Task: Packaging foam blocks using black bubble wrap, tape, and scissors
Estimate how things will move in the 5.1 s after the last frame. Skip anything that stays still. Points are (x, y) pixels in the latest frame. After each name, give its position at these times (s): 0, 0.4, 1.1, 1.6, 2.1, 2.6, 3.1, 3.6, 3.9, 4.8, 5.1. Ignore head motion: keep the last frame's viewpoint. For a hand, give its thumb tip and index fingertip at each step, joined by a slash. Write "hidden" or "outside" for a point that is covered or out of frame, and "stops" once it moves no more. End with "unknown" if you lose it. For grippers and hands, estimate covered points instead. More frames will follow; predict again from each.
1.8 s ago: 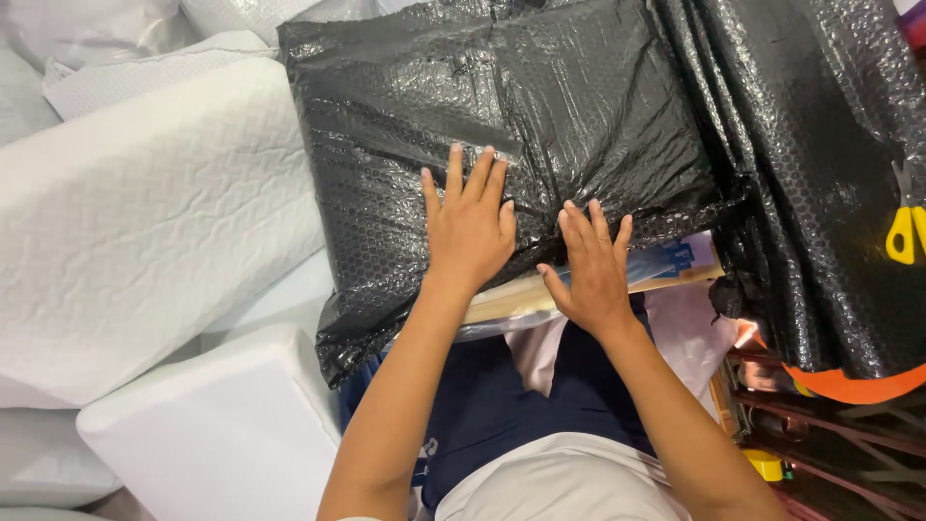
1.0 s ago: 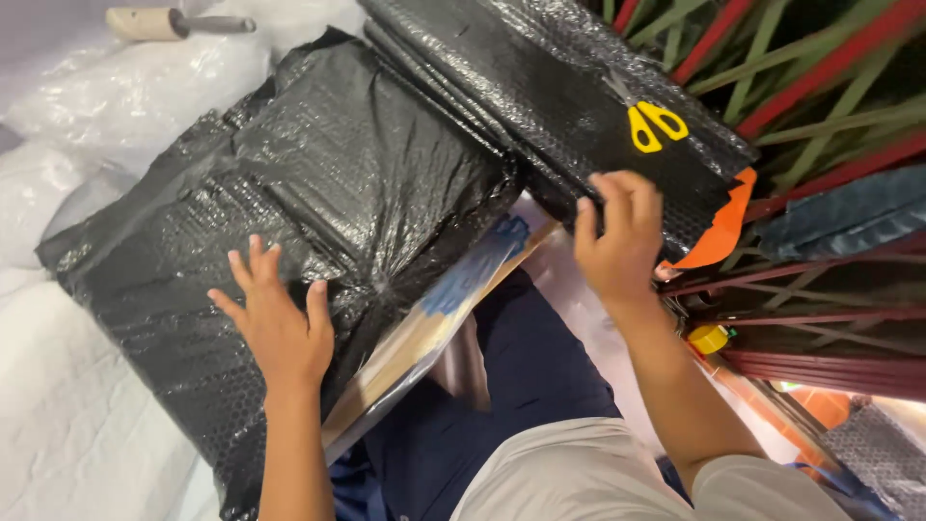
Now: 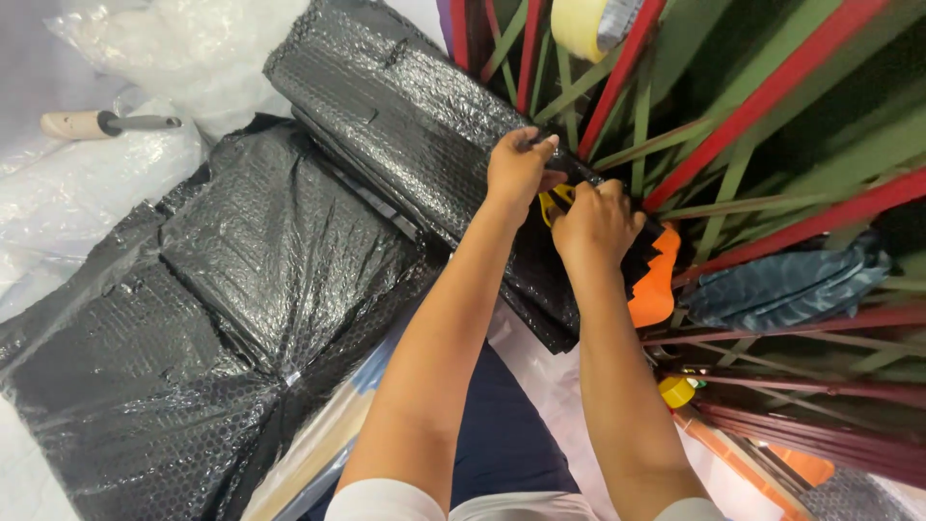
yellow-handled scissors: (554, 194) (562, 205) (566, 273) (533, 296) (509, 314) (487, 311) (478, 305) (474, 304) (474, 308) (457, 209) (378, 276)
strip of clear tape: hidden (524, 162) (498, 185) (493, 201) (484, 236) (471, 249) (469, 251) (466, 255) (464, 300) (333, 431) (301, 468)
left hand: (553, 136)/(534, 132) (516, 177)/(516, 178) (474, 228)/(478, 216) (468, 236)/(471, 227) (455, 269)/(458, 262) (449, 272)/(454, 265) (450, 275)/(454, 269) (452, 277)/(455, 273) (455, 295)/(457, 289) (318, 443)/(318, 437) (292, 482)/(291, 460)
right hand: (571, 212)/(577, 200) (579, 229)/(597, 214) (559, 296)/(577, 271) (551, 324)/(565, 306) (548, 349)/(549, 320) (533, 335)/(533, 310) (531, 325)/(533, 302) (528, 316)/(531, 305) (525, 320)/(532, 313) (497, 200)/(501, 177) (315, 470)/(285, 476)

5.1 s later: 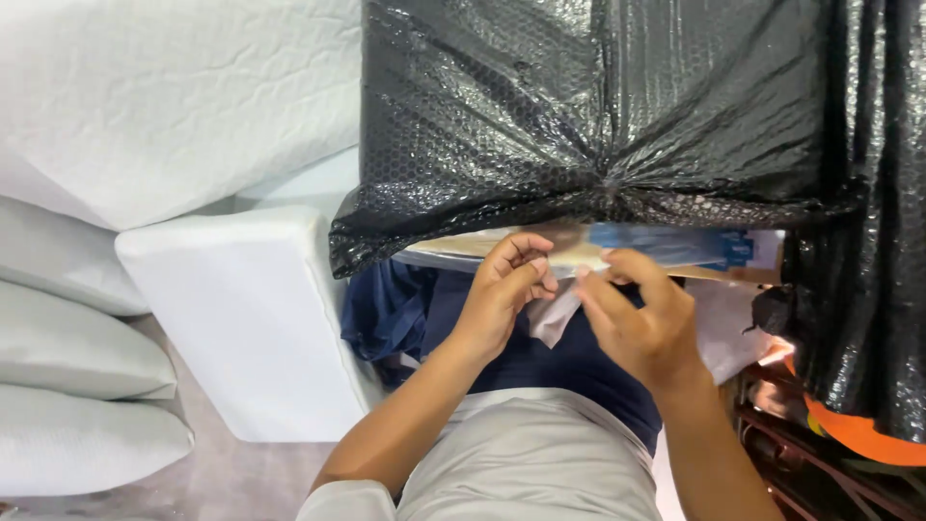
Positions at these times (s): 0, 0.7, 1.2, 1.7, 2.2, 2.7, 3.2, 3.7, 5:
foam block wrapped in black bubble wrap: (586, 101) (586, 101) (565, 85) (561, 90) (560, 101) (564, 91) (556, 80) (545, 61) (539, 45)
yellow-handled scissors: outside (601, 179) stops
strip of clear tape: (574, 266) (513, 285) (475, 188) (478, 173) (441, 182) (433, 176) (378, 164) (319, 119) (337, 111)
left hand: (543, 264)/(549, 246) (428, 305)/(469, 264) (346, 240)/(322, 216) (348, 216)/(347, 213) (324, 195)/(348, 190) (348, 171)/(365, 178) (356, 157)/(369, 173) (364, 152)/(367, 162) (332, 165)/(352, 134)
right hand: (594, 282)/(592, 267) (517, 289)/(523, 293) (470, 214)/(484, 198) (465, 202)/(485, 182) (433, 201)/(448, 190) (420, 207)/(442, 187) (375, 192)/(389, 162) (330, 138)/(319, 99) (328, 97)/(332, 93)

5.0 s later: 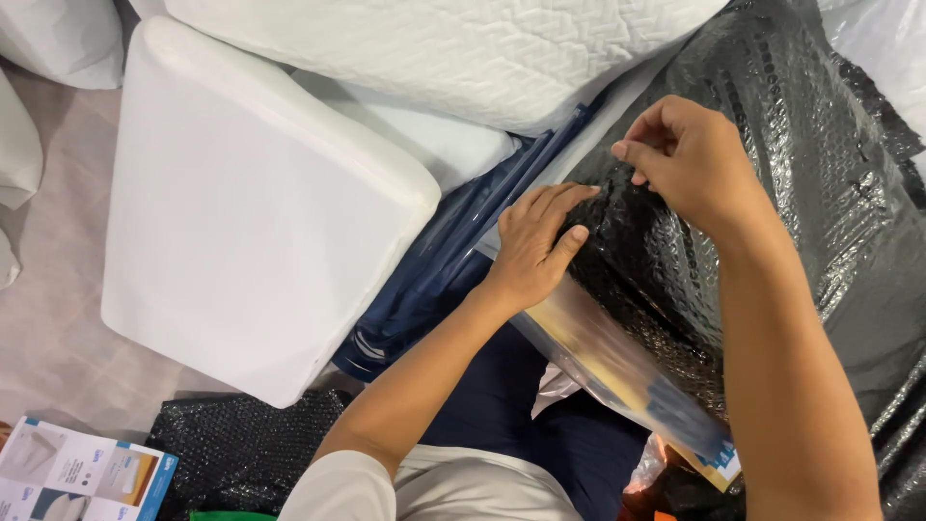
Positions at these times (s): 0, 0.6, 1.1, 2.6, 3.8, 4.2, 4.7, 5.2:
foam block wrapped in black bubble wrap: (774, 239) (779, 235) (785, 227) (867, 313) (705, 307) (740, 338) (739, 331) (721, 397)
strip of clear tape: (615, 171) (600, 187) (600, 195) hidden hidden hidden hidden hidden
left hand: (582, 231)/(596, 195) (591, 227)/(605, 202) (595, 231)/(606, 207) (628, 269)/(626, 218) (554, 249)/(507, 212) (669, 356)/(591, 286) (677, 299)/(600, 224) (691, 295)/(645, 213)
right hand: (619, 149)/(631, 153) (607, 172)/(613, 172) (608, 170)/(616, 179) (757, 214)/(783, 197) (793, 483)/(797, 487) (834, 382)/(858, 377) (834, 394)/(841, 383) (781, 511)/(761, 491)

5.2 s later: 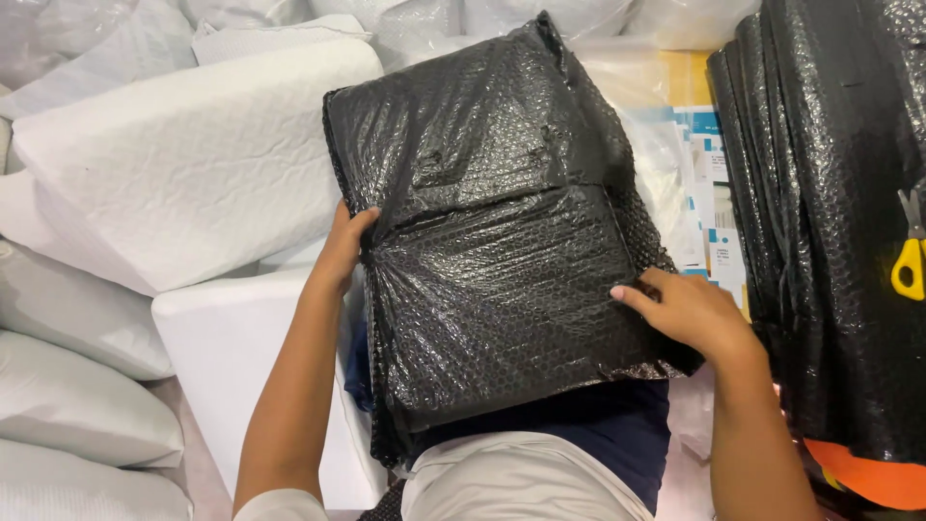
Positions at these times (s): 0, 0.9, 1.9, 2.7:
foam block wrapped in black bubble wrap: (499, 239) (523, 208) (496, 196) (466, 232)
left hand: (387, 201)/(363, 184) (442, 149)/(396, 108) (359, 265)/(304, 257) (304, 209)/(300, 205)
right hand: (619, 279)/(647, 281) (614, 237)/(652, 203) (641, 98)/(666, 70) (641, 191)/(674, 194)

